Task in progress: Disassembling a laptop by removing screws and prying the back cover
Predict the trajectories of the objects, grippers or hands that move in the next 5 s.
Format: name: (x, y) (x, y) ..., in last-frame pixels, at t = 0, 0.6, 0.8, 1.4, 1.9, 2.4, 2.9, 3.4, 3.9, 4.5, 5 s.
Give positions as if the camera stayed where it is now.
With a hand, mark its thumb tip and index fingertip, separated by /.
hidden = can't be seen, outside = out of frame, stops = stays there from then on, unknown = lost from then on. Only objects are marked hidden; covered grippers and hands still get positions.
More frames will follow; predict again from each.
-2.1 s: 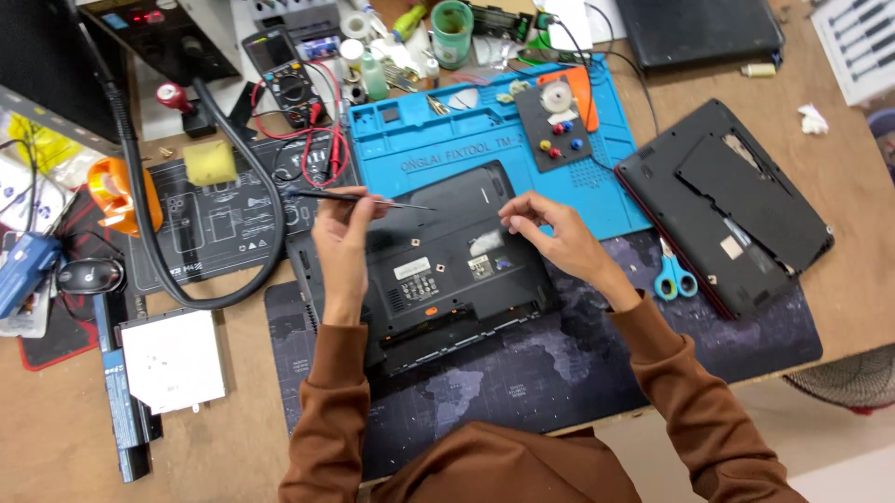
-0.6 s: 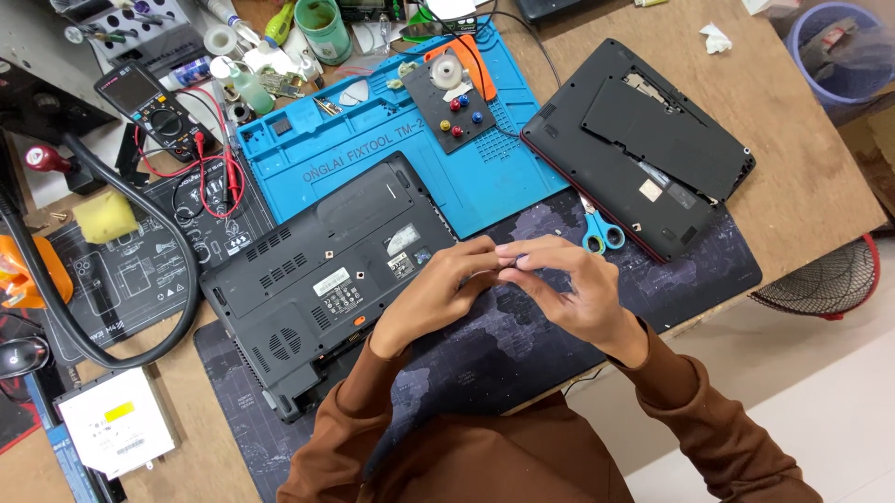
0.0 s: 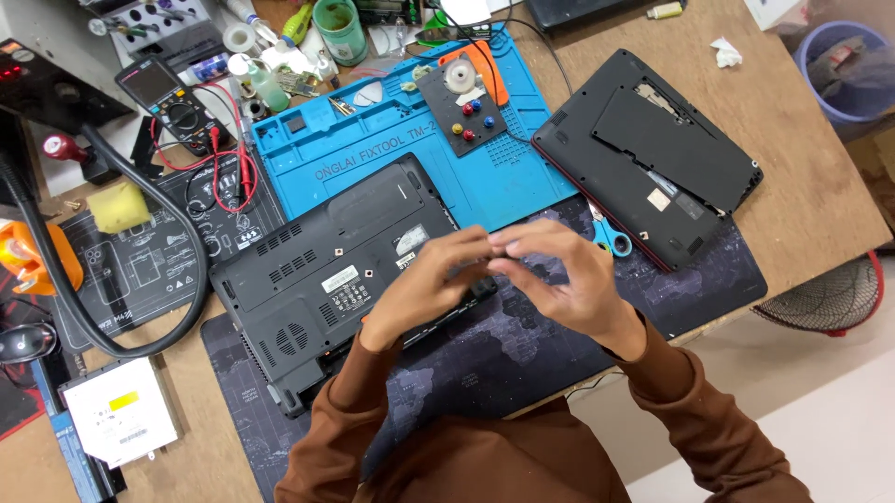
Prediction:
precision screwdriver with dark handle: (498, 253) (331, 216) (314, 215) (302, 225) (275, 235) (272, 228) (276, 221) (278, 226) (279, 221) (272, 225) (228, 246)
left hand: (498, 272)/(504, 276) (341, 231)/(345, 224) (329, 231)/(336, 225) (307, 235)/(324, 241) (310, 241)/(313, 237) (307, 231)/(304, 227) (311, 227)/(305, 224) (308, 233)/(301, 235) (323, 232)/(312, 220) (310, 236)/(308, 232) (250, 240)/(250, 230)
right hand: (492, 259)/(505, 248) (330, 220)/(326, 198) (316, 221)/(305, 196) (305, 233)/(294, 214) (272, 231)/(261, 229) (279, 226)/(266, 214) (272, 227)/(264, 209) (265, 250)/(263, 218) (278, 227)/(265, 207) (276, 242)/(241, 205) (326, 245)/(311, 221)

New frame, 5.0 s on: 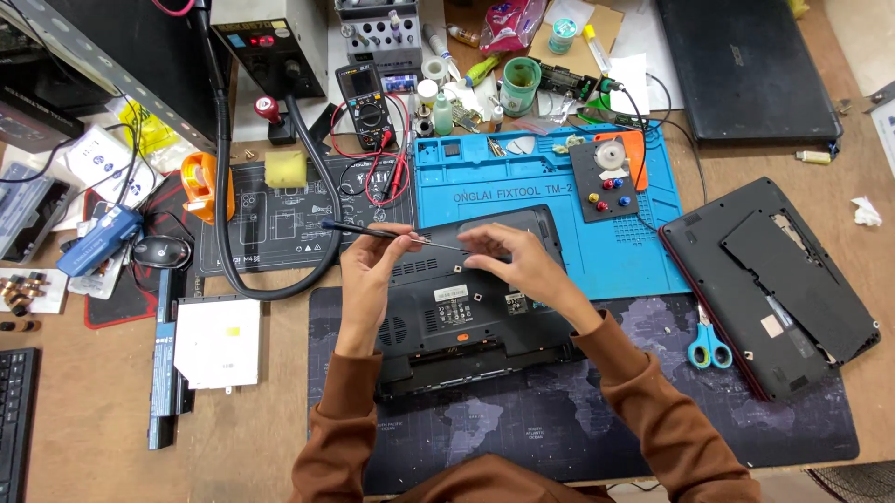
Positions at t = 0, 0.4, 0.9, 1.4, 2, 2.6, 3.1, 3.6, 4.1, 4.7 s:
precision screwdriver with dark handle: (392, 236) (363, 234) (366, 242) stops
left hand: (410, 237)/(413, 229) (374, 233)/(377, 227) (380, 240)/(382, 234) stops
right hand: (464, 263)/(457, 238) (472, 213)/(470, 215) (428, 156)/(424, 150) (418, 145)/(408, 139) (448, 152)/(432, 153) (448, 156)/(428, 156) (452, 153)/(431, 150) (457, 149)/(435, 149) (453, 149)/(432, 148) (451, 151)/(431, 158)

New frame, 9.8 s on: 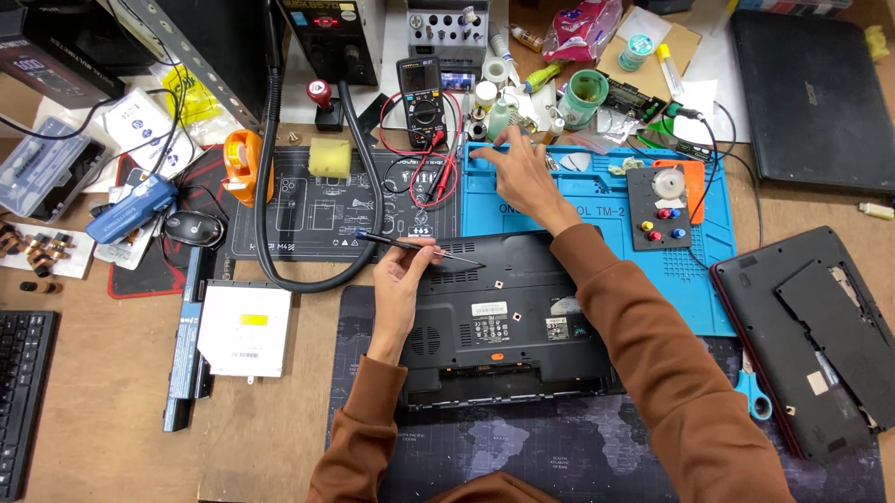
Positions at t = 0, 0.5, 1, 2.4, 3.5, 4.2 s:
precision screwdriver with dark handle: (417, 249) (412, 245) (473, 216) (651, 232) (645, 190) (637, 191)
left hand: (430, 247)/(433, 240) (425, 245)/(428, 239) (499, 225)/(501, 215) (631, 254)/(651, 255) (625, 213)/(649, 214) (633, 211)/(642, 209)
right hand: (504, 159)/(479, 158) (559, 177)/(543, 171) (639, 251)/(618, 236) (667, 233)/(674, 222) (655, 185)/(673, 177) (648, 184)/(660, 175)

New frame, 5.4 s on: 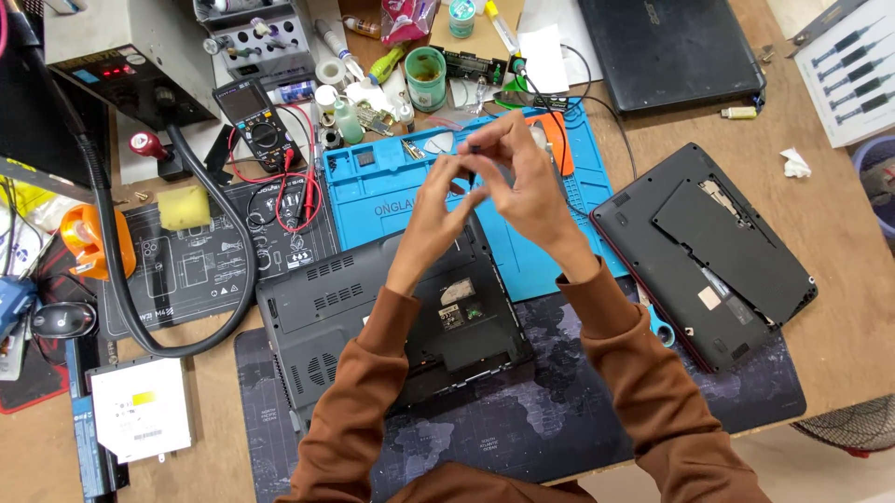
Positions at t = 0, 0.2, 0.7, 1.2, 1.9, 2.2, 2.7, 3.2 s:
precision screwdriver with dark handle: (466, 163) (467, 164) (468, 171) (459, 176) (365, 207) (306, 232) (264, 251) (255, 249)
left hand: (490, 185)/(485, 172) (477, 179)/(464, 182) (487, 191)/(468, 181) (465, 193)/(468, 184) (367, 209)/(365, 201) (309, 236)/(306, 227) (270, 251)/(266, 245) (263, 249)/(262, 245)
right hand: (466, 158)/(471, 142) (448, 177)/(461, 148) (461, 172)/(473, 156) (463, 175)/(460, 159) (457, 211)/(450, 201) (428, 217)/(427, 210) (351, 170)/(343, 167) (334, 159)/(324, 148)

